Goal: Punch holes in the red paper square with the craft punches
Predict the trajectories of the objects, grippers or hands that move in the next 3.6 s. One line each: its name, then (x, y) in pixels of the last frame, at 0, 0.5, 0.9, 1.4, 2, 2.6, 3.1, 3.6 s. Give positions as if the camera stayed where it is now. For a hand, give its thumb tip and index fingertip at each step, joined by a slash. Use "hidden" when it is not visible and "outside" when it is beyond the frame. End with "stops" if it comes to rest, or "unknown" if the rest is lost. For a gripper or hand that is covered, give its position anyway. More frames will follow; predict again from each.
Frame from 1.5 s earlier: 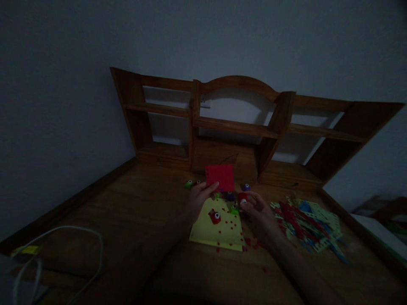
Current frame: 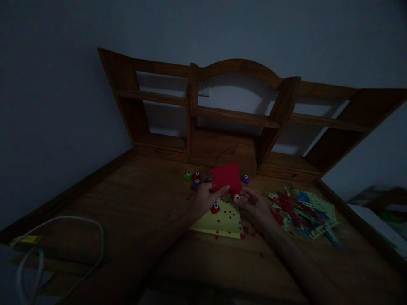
red craft punch: (236, 196) (237, 196) (238, 196) (239, 198) (237, 197) (240, 196) (248, 193) (252, 194)
left hand: (227, 187)/(226, 193) (230, 191)/(228, 198) (231, 194)/(229, 199) (234, 195)/(234, 197) (231, 191)/(228, 197) (224, 184)/(224, 190) stops
right hand: (237, 201)/(239, 192) (238, 198)/(236, 192) (239, 198)/(237, 194) (240, 199)/(239, 198) (237, 199)/(237, 198) (244, 192)/(239, 196) (252, 186)/(245, 191) (254, 187)/(245, 195)

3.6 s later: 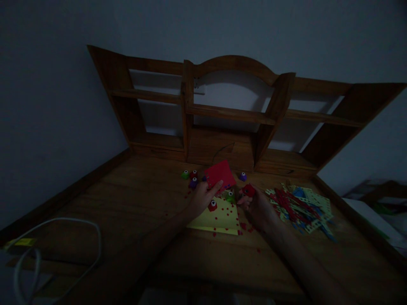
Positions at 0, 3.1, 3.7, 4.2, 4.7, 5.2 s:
red paper square: (220, 176) (213, 167) (213, 168) (213, 165) (220, 173) (222, 174)
purple craft punch: (243, 176) (243, 176) (242, 175) (247, 174) (238, 188) (231, 192)
left hand: (222, 182)/(221, 189) (214, 176)/(213, 177) (214, 176)/(215, 180) (218, 177)/(218, 181) (223, 184)/(219, 188) (223, 185)/(222, 181)
right hand: (251, 183)/(242, 192) (272, 198)/(264, 191) (244, 180)/(243, 173) (245, 177)/(248, 168) (234, 196)/(235, 185) (229, 200)/(230, 189)

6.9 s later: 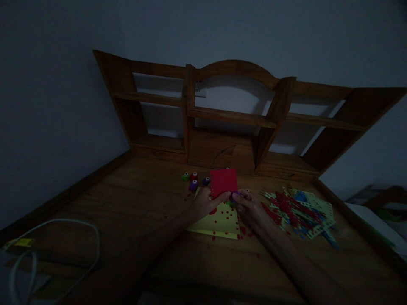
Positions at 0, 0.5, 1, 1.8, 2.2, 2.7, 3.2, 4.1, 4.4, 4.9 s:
red paper square: (224, 183) (223, 182) (214, 174) (217, 175) (218, 177) (209, 172) (212, 175) (217, 178) stops
left hand: (228, 195)/(230, 192) (226, 191)/(226, 190) (217, 181)/(215, 184) (214, 179)/(212, 189) (214, 177)/(213, 192) (221, 183)/(222, 180) (221, 186)/(218, 181) (222, 187)/(220, 188) stops
right hand: (234, 196)/(236, 195) (230, 199)/(229, 194) (228, 200)/(227, 194) (241, 186)/(229, 195) (236, 190)/(229, 192) (232, 198)/(232, 189) (229, 199)/(231, 190) stops

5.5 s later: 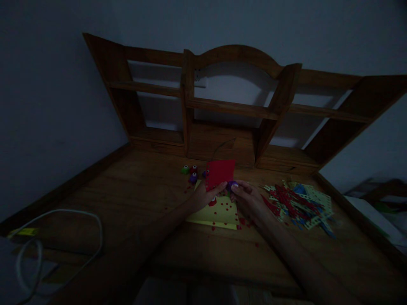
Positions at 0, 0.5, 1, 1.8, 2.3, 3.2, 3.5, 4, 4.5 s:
red paper square: (220, 174) (220, 174) (221, 176) (215, 167) stops
purple craft punch: (233, 186) (233, 186) (233, 188) (229, 187) (235, 185) (229, 195) (228, 200) (241, 184) (236, 186)
left hand: (225, 183)/(226, 184) (225, 183)/(227, 186) (227, 186)/(228, 190) (220, 176)/(221, 184) stops
right hand: (233, 188)/(232, 184) (233, 189)/(232, 185) (233, 189)/(233, 188) (230, 193)/(228, 186) (240, 180)/(232, 186) (230, 197)/(228, 195) (226, 207)/(222, 202) (244, 180)/(241, 181) (241, 184)/(238, 180)

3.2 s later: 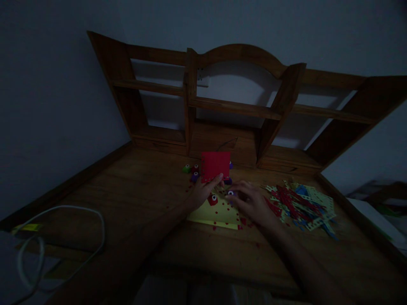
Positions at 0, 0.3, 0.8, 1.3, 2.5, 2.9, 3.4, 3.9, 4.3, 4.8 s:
purple craft punch: (231, 194) (229, 200) (242, 184) (238, 185) (240, 184) (234, 187) (235, 194) (231, 195) (231, 193) (241, 185)
right hand: (232, 196)/(229, 194) (227, 206)/(224, 202) (245, 180)/(243, 180) (243, 183)/(240, 180) (244, 182)/(240, 177) (233, 196)/(233, 182) (230, 202)/(231, 190) (230, 203)/(237, 182) (227, 201)/(230, 187) (247, 178)/(238, 182)

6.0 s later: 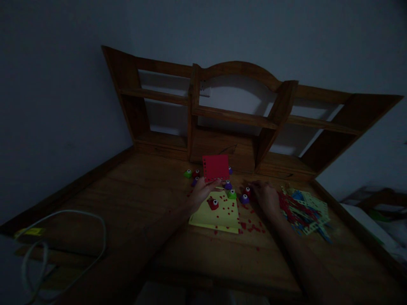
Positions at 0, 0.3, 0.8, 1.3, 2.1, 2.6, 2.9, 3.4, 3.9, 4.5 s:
red paper square: (216, 168) (221, 173) (236, 180) (242, 178) (246, 180) (244, 186) (240, 186) (235, 189) stops
left hand: (223, 180)/(224, 176) (225, 184)/(225, 180) (225, 183)/(224, 189) (232, 196)/(227, 180) (228, 187)/(221, 176) (227, 186)/(226, 181) (225, 184)/(224, 185) (218, 176)/(222, 184) (223, 181)/(225, 184) (228, 189)/(227, 193)
right hand: (253, 184)/(252, 184) (252, 181)/(250, 176) (239, 190)/(239, 189) (243, 187)/(244, 191) (241, 188)/(244, 197) (235, 194)/(237, 185) (240, 189)/(237, 187) (246, 185)/(241, 186) stops

